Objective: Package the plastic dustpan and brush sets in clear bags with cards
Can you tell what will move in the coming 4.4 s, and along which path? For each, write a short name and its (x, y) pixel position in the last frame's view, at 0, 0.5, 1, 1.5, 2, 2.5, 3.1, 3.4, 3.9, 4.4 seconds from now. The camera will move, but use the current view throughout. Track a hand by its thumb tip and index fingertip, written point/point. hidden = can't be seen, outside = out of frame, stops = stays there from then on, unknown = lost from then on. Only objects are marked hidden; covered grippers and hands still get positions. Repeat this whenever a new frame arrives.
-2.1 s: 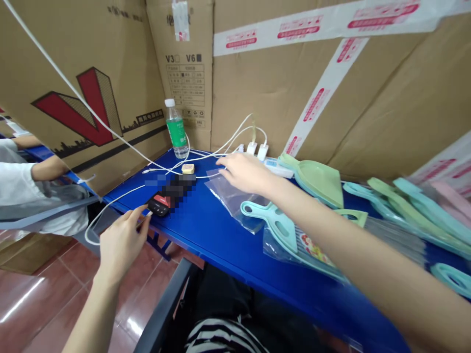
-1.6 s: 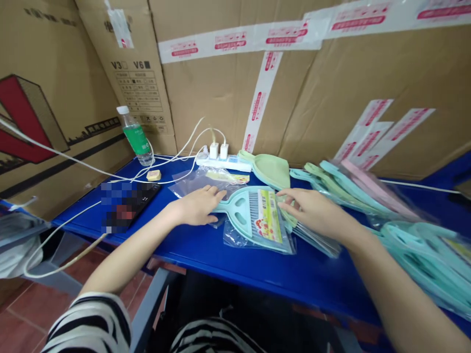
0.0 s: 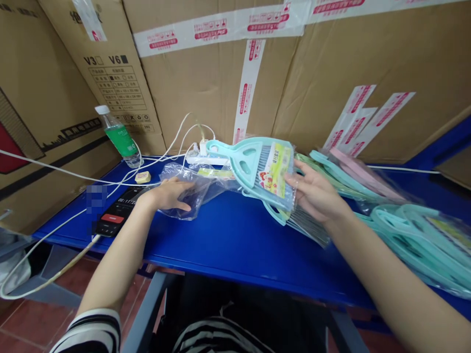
light blue hand brush: (252, 165) (230, 193) (194, 170) (176, 159) (183, 174) (172, 163) (222, 187) (224, 186) (238, 177) (258, 159)
light blue dustpan: (252, 186) (231, 214) (195, 147) (178, 139) (185, 152) (174, 142) (223, 161) (226, 160) (240, 153) (260, 138)
clear plastic bag: (265, 181) (232, 212) (204, 186) (187, 178) (195, 190) (182, 179) (229, 205) (228, 206) (219, 185) (177, 188)
yellow-green printed card: (275, 169) (254, 188) (275, 177) (227, 168) (228, 169) (226, 176) hidden hidden hidden (226, 177)
clear plastic bag: (188, 190) (165, 202) stops
left hand: (187, 206)/(194, 186) (208, 198)/(215, 173) (171, 179)/(177, 156) (159, 174)/(162, 154) (165, 181)/(172, 160) (159, 173)/(162, 157) (199, 189)/(208, 161) (200, 190)/(213, 164) (203, 198)/(216, 198) (140, 198)/(153, 203)
right hand: (275, 173)/(273, 157) (255, 189)/(248, 174) (267, 173)/(264, 177) (233, 162)/(225, 160) (239, 179)/(233, 181) (235, 178)/(226, 180) (249, 182)/(241, 184) (245, 191)/(243, 185) (256, 185)/(255, 176) (274, 166)/(278, 160)

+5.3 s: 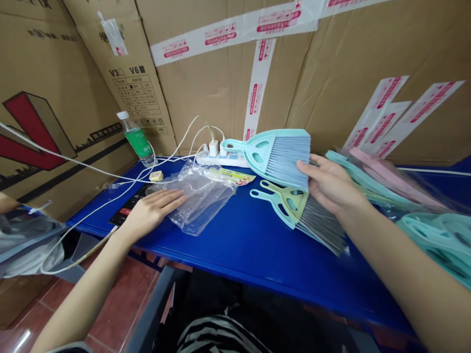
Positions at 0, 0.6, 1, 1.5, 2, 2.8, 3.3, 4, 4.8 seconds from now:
light blue hand brush: (271, 157) (266, 161) (265, 163) (256, 169) (253, 178) (288, 179) (302, 194) (304, 193) (303, 197)
light blue dustpan: (276, 135) (270, 140) (269, 143) (260, 148) (252, 154) (252, 145) (269, 155) (276, 158) (282, 158)
clear plastic bag: (202, 196) (209, 190) (207, 189) (183, 194) (191, 197) stops
clear plastic bag: (200, 208) (209, 200) (207, 200) (183, 204) (176, 201) hidden hidden hidden hidden
left hand: (170, 205)/(187, 199) (189, 206)/(202, 202) (182, 206)/(202, 201) (154, 211)/(175, 196) (230, 182)/(231, 169) (230, 153)/(231, 142) (247, 148)/(254, 144) (249, 147)/(258, 149) (253, 196)/(257, 190)
right hand: (287, 163)/(294, 157) (284, 165)/(290, 161) (281, 168)/(288, 162) (271, 174)/(278, 167) (283, 167)/(277, 161) (276, 187)/(279, 192) (295, 214)/(290, 211) (286, 211)/(286, 196) (274, 212)/(278, 196)

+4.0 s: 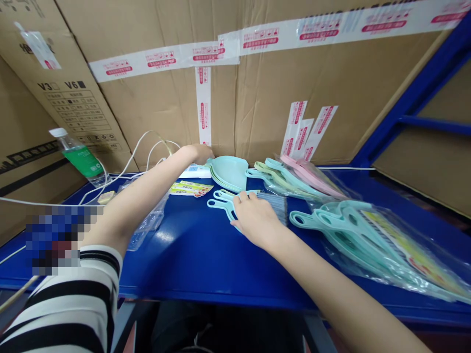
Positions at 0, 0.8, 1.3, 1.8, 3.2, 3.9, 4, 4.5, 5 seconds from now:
light blue hand brush: (249, 201) (247, 205) (214, 220) stops
light blue hand brush: (362, 224) (362, 224) (362, 224) (368, 225) (196, 197) (188, 192) (172, 181) (158, 170) (200, 197)
light blue dustpan: (358, 241) (358, 241) (358, 241) (369, 244) (186, 217) (177, 214) (163, 200) (148, 184) (188, 218)
clear plastic bag: (390, 250) (390, 250) (390, 250) (414, 256) (178, 217) (170, 214) (161, 197) (149, 182) (171, 217)
yellow-green printed card: (399, 245) (399, 245) (399, 245) (408, 245) (196, 200) (215, 186) (222, 178) (186, 191) hidden
left hand: (204, 161)/(214, 163) (208, 209)/(213, 203) (224, 184)/(234, 181) (341, 231)/(343, 218) (158, 207)/(171, 193) (148, 203)/(160, 188) (138, 194)/(148, 181) (123, 185)/(133, 176) (156, 205)/(168, 195)
right hand: (235, 220)/(236, 205) (226, 223)/(229, 206) (233, 218)/(233, 201) (220, 203)/(208, 189) (215, 197)/(205, 184) (225, 191)/(222, 177) (235, 186)/(226, 175) (204, 184)/(196, 181) (209, 191)/(211, 179)

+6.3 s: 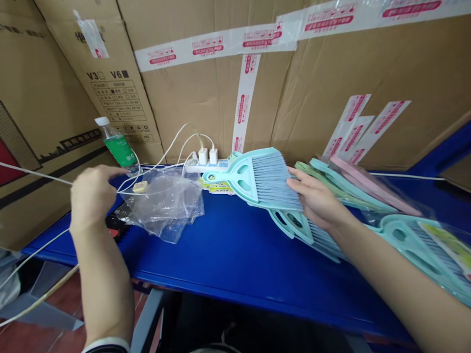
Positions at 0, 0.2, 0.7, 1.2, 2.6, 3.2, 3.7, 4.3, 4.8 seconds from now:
light blue hand brush: (254, 178) (244, 187) (247, 190) (305, 188) hidden (307, 225) stops
light blue dustpan: (255, 155) (244, 162) (245, 167) (238, 161) hidden (272, 166) stops
light blue hand brush: (418, 241) (418, 241) (418, 241) (418, 241) (338, 194) (237, 198) (232, 199) (234, 208) (200, 160)
light blue dustpan: (415, 262) (415, 262) (415, 262) (415, 262) (334, 167) (238, 223) (233, 223) (234, 233) (194, 137)
clear plastic bag: (440, 261) (440, 261) (440, 261) (440, 261) (384, 209) (255, 208) (247, 210) (248, 217) (211, 156)
yellow-green printed card: (452, 249) (452, 249) (452, 249) (452, 249) (377, 196) (256, 195) (251, 196) (256, 199) (267, 177)
left hand: (117, 174)/(133, 174) (202, 198)/(201, 173) (226, 211)/(223, 195) (212, 174)/(210, 161) (263, 172)/(264, 186) (220, 193)/(216, 203) (217, 191)/(214, 203) (224, 197)/(219, 209) (180, 168)/(186, 173)
right hand: (279, 179)/(269, 167) (268, 186)/(256, 178) (242, 222)/(249, 223) (287, 196)/(296, 209) (301, 204)/(276, 189) (273, 176)/(268, 178) (262, 192)/(252, 173) (252, 199)/(239, 188) (267, 176)/(259, 165)

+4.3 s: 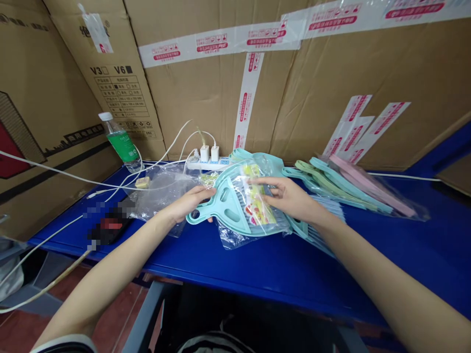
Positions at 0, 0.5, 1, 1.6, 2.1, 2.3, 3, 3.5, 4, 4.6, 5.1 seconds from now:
light blue hand brush: (235, 202) (204, 156) (203, 160) (233, 206) (255, 179) (251, 181) (248, 183) (263, 188) (310, 206) (314, 206) (297, 207)
light blue dustpan: (235, 226) (198, 133) (197, 138) (229, 178) (256, 154) (253, 155) (249, 161) (240, 160) (227, 156) (283, 164) (287, 167)
clear plastic bag: (249, 211) (215, 151) (212, 157) (240, 220) (167, 194) (185, 209) stops
yellow-green printed card: (256, 195) (267, 174) (228, 184) stops
left hand: (226, 192)/(220, 204) (183, 163)/(189, 168) (187, 163)/(187, 170) (214, 185)/(212, 197) (154, 184)/(142, 188) (133, 152)/(123, 157) (224, 198)/(220, 185) (210, 187)/(209, 173) (198, 165)/(194, 157) (256, 156)/(258, 153) (221, 201)/(207, 188)
right hand: (253, 194)/(240, 184) (267, 173)/(260, 162) (255, 156)/(241, 156) (252, 198)/(239, 193) (274, 176)/(262, 169) (275, 177)/(261, 165) (253, 207)/(249, 204) (265, 201)/(266, 211) (305, 194)/(308, 210) (307, 219)/(313, 220) (298, 213)/(298, 199)

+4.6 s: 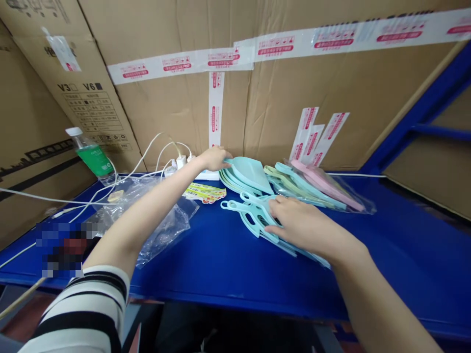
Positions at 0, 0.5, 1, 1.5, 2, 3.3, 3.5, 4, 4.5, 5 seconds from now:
light blue hand brush: (274, 211) (262, 212) (262, 212) (262, 212) (262, 212) (262, 212) (262, 212) (267, 213) (264, 215) (264, 217)
clear plastic bag: (158, 218) (151, 222) (146, 220) (143, 213) (145, 215) (145, 202) (136, 198) (139, 202) stops
left hand: (227, 166)/(230, 162) (194, 211)/(181, 199) (177, 225)/(182, 202) (164, 202)/(181, 192) (175, 213)/(179, 196) (167, 213)/(163, 197) (156, 203)/(163, 190) (231, 212)/(238, 199) (243, 219)/(245, 211) (250, 217)/(252, 216)
right hand: (269, 223)/(274, 224) (261, 218)/(263, 204) (259, 217)/(260, 204) (257, 215)/(261, 205) (256, 214)/(261, 206) (255, 215)/(261, 207) (254, 215)/(261, 207) (261, 209)/(259, 205) (254, 209)/(256, 210) (250, 215)/(258, 215)

